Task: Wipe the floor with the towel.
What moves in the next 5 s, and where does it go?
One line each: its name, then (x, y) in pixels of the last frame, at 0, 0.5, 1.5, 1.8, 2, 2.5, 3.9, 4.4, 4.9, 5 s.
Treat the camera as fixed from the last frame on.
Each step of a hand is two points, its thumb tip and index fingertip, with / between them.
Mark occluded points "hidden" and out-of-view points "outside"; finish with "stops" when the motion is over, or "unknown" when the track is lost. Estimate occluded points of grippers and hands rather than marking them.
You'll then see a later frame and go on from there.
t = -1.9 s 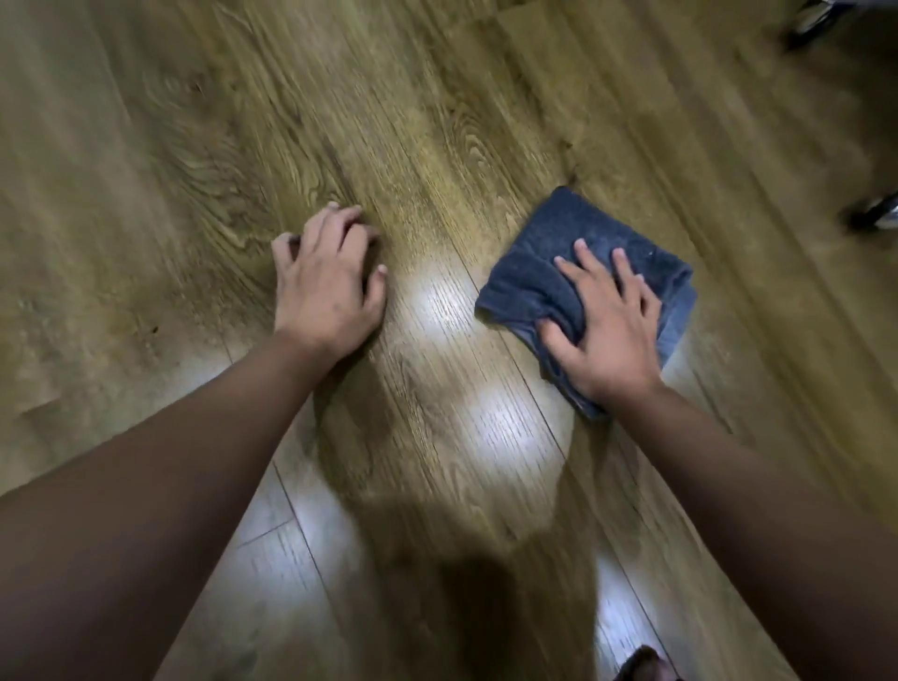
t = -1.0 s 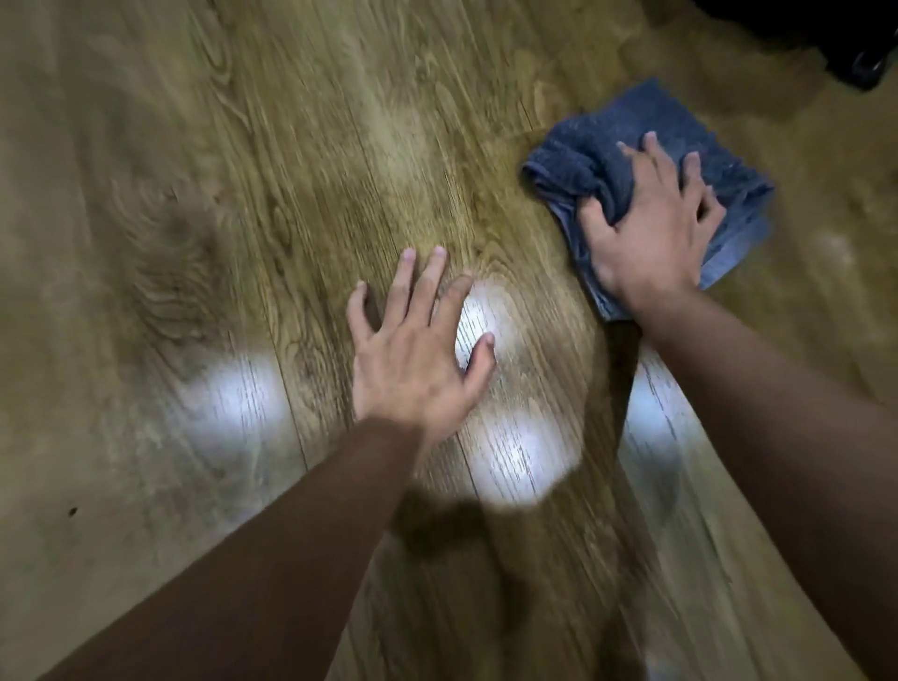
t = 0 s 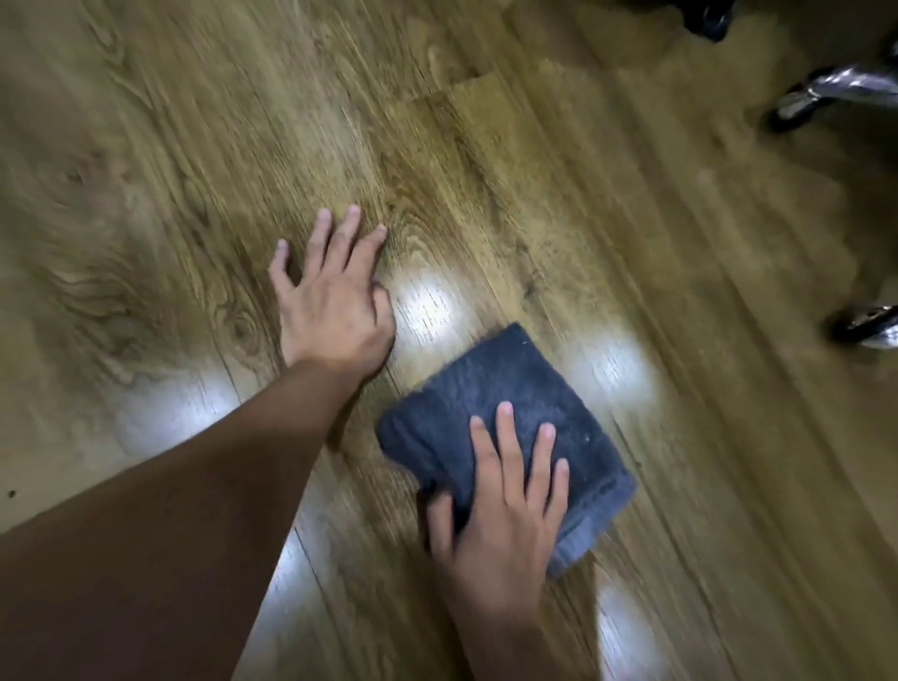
blue folded towel: (508, 442) (524, 181) (480, 409) (328, 581) (289, 443) (269, 133) (257, 356) (252, 161) (268, 269) (272, 320)
left hand: (375, 282)/(375, 225) (376, 280)/(376, 225) (362, 277)/(377, 231) (93, 276)/(104, 244) (79, 303)/(95, 252) stops
right hand: (440, 492)/(474, 424) (465, 189)/(499, 146) (422, 459)/(453, 383) (269, 679)/(269, 581) (237, 528)/(235, 437) (212, 159)/(231, 105) (195, 429)/(209, 354) (193, 191)/(209, 128) (206, 329)/(227, 262) (206, 384)/(229, 315)

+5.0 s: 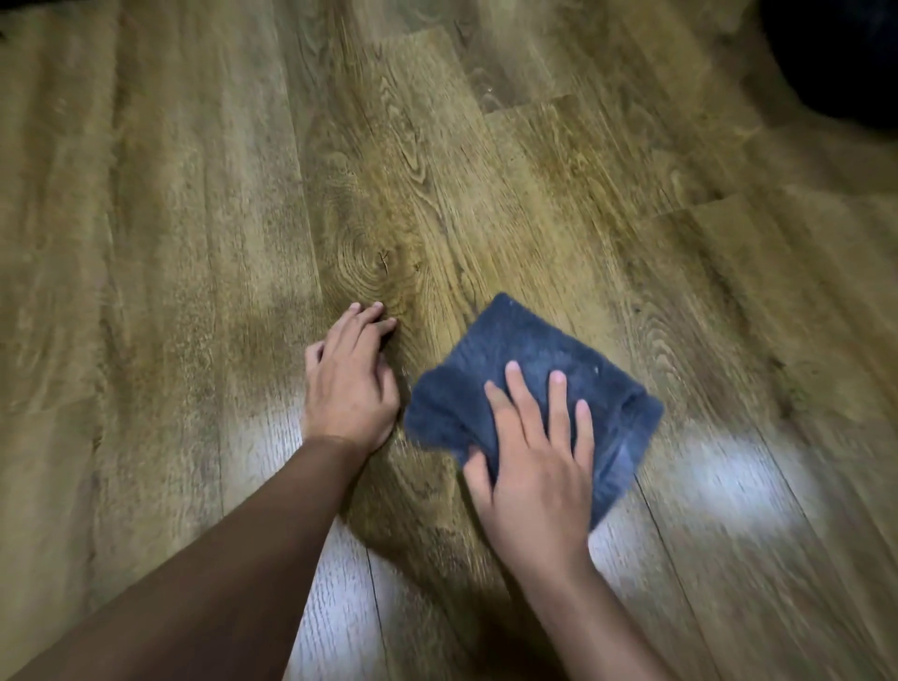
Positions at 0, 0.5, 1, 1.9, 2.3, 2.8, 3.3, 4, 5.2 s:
blue folded towel: (535, 404) (534, 326) (529, 343) (505, 316) (510, 485) (486, 458) (340, 301) (341, 319) (242, 351)
left hand: (379, 360)/(390, 323) (380, 360)/(391, 322) (378, 357)/(389, 325) (373, 356)/(385, 331) (366, 358)/(384, 337) (225, 411)/(214, 388) (218, 410)/(218, 387) (215, 415)/(218, 389) (97, 432)/(99, 388)
right hand: (475, 454)/(492, 392) (481, 365)/(492, 312) (469, 393)/(486, 337) (446, 366)/(463, 313) (448, 549)/(461, 480) (418, 516)/(441, 450) (292, 359)/(305, 306) (288, 365)/(307, 312) (186, 413)/(196, 354)

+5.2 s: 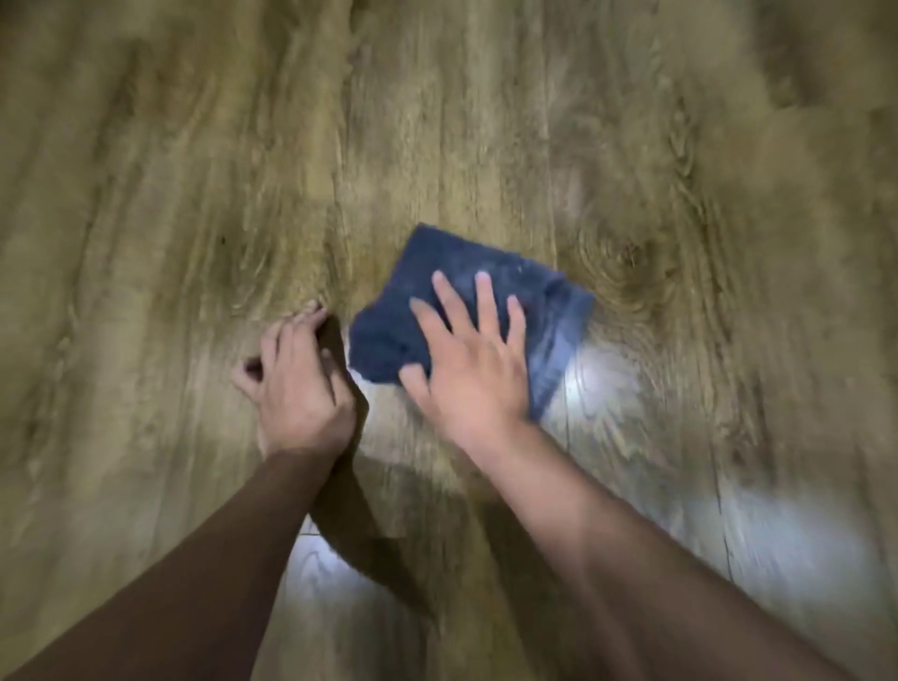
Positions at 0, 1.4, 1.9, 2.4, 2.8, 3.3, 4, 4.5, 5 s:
blue folded towel: (473, 317) (426, 398) (353, 555) (311, 387) (370, 599) (279, 540) (368, 403) (389, 592) (266, 434)
left hand: (325, 361)/(326, 316) (135, 520)/(126, 474) (108, 541)/(108, 479) stops
right hand: (412, 367)/(421, 306) (359, 437)/(384, 364) (324, 660)/(307, 575) (245, 444)/(256, 372) outside/(329, 625) (226, 625)/(223, 537) (304, 447)/(325, 384) outside/(359, 624) (219, 511)/(217, 439)

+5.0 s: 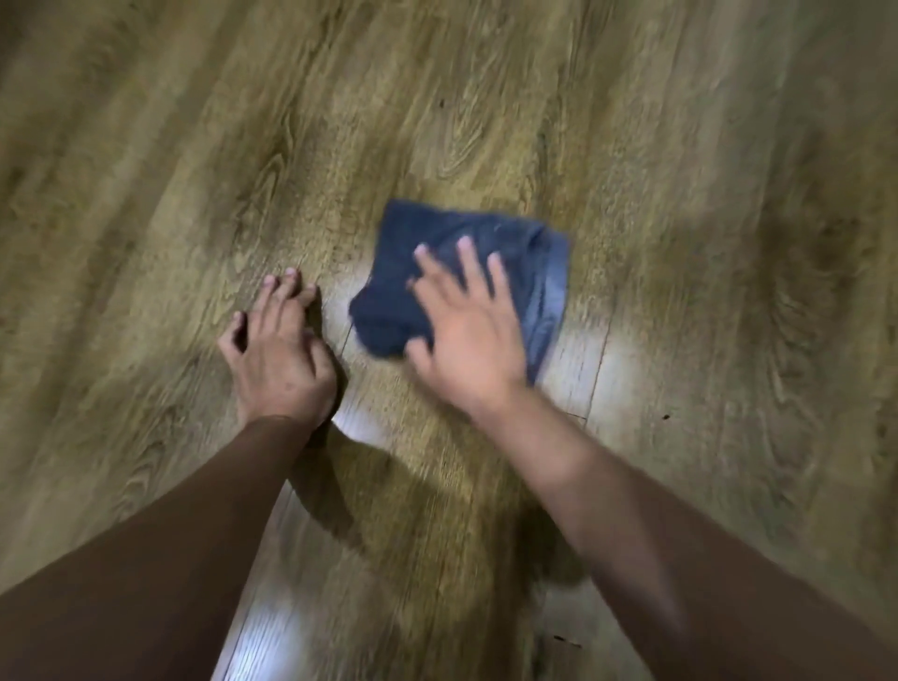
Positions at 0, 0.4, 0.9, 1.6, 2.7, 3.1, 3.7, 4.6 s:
blue folded towel: (463, 288) (460, 423) (475, 417) (530, 145) (824, 263) (819, 247) (794, 83) (722, 281)
left hand: (309, 338)/(311, 289) (308, 337)/(310, 289) (417, 214)/(407, 191) (409, 213)/(404, 183) (423, 196)/(394, 181) (629, 188)/(613, 153) (633, 189)/(615, 155) (296, 291)/(283, 281)
right hand: (409, 342)/(414, 280) (452, 497)/(425, 439) (467, 482)/(434, 430) (528, 191)/(502, 169) (752, 286)/(778, 248) (746, 262)/(770, 227) (729, 116)/(757, 74) (670, 296)/(701, 258)

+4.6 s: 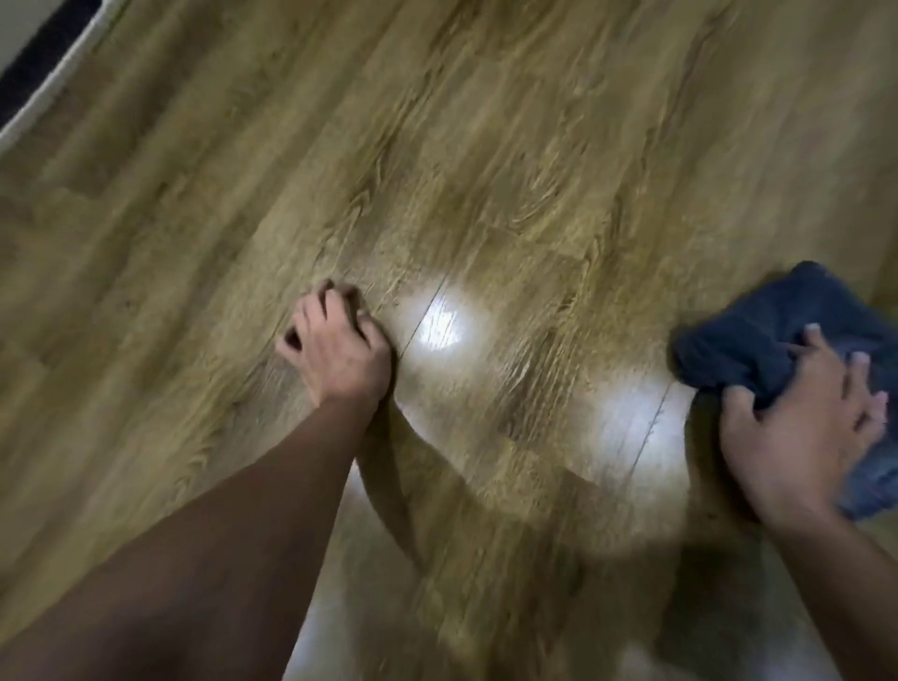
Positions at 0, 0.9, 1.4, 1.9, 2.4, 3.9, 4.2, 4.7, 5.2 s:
blue folded towel: (803, 382) (478, 418) (439, 328) (390, 563) (722, 532) outside outside outside outside
left hand: (360, 318)/(351, 306) (354, 322)/(350, 292) (308, 338)/(291, 303) (318, 334)/(293, 307) (604, 454)/(576, 393) outside outside outside outside
right hand: (737, 386)/(781, 351) (461, 484)/(437, 434) (403, 363)/(398, 316) (366, 656)/(354, 597) (685, 594)/(668, 518) outside outside outside outside

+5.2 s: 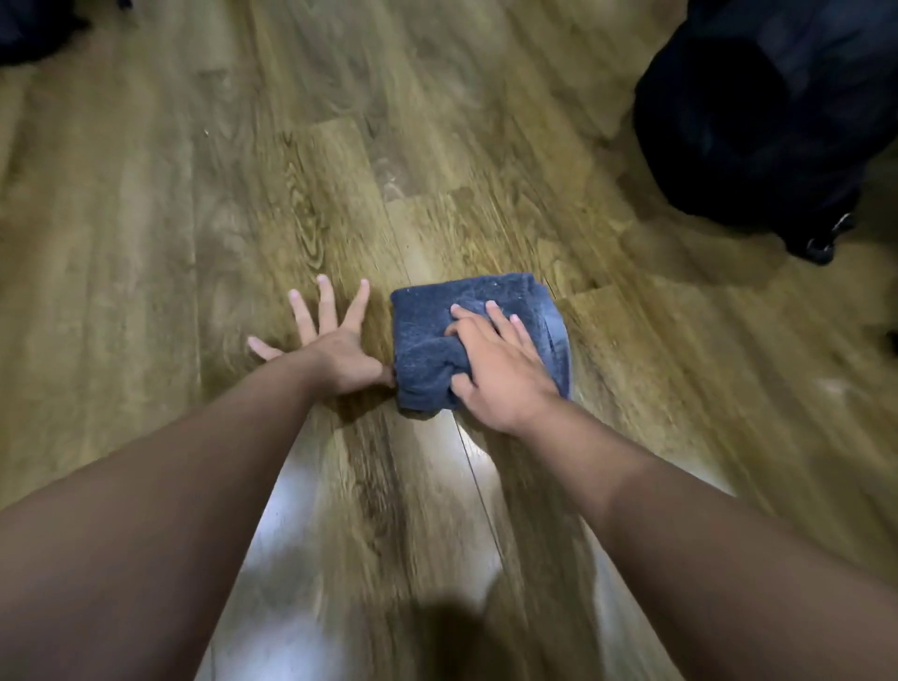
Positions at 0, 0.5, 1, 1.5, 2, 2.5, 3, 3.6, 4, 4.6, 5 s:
blue folded towel: (478, 341) (448, 228) (440, 223) (527, 361) (405, 272) (221, 328) (227, 275) (357, 464) (389, 669) outside outside
left hand: (406, 387)/(371, 283) (419, 376)/(364, 274) (420, 379)/(353, 273) (345, 339)/(286, 287) (172, 443)/(74, 352) (156, 434)/(57, 361) (181, 442)/(59, 359) (185, 433)/(108, 388) outside/(143, 625) outside outside
right hand: (457, 370)/(447, 327) (422, 251)/(420, 215) (412, 246)/(413, 211) (502, 397)/(493, 351) (364, 296)/(386, 246) (208, 365)/(185, 322) (196, 308)/(186, 255) (323, 524)/(318, 474) outside outside outside

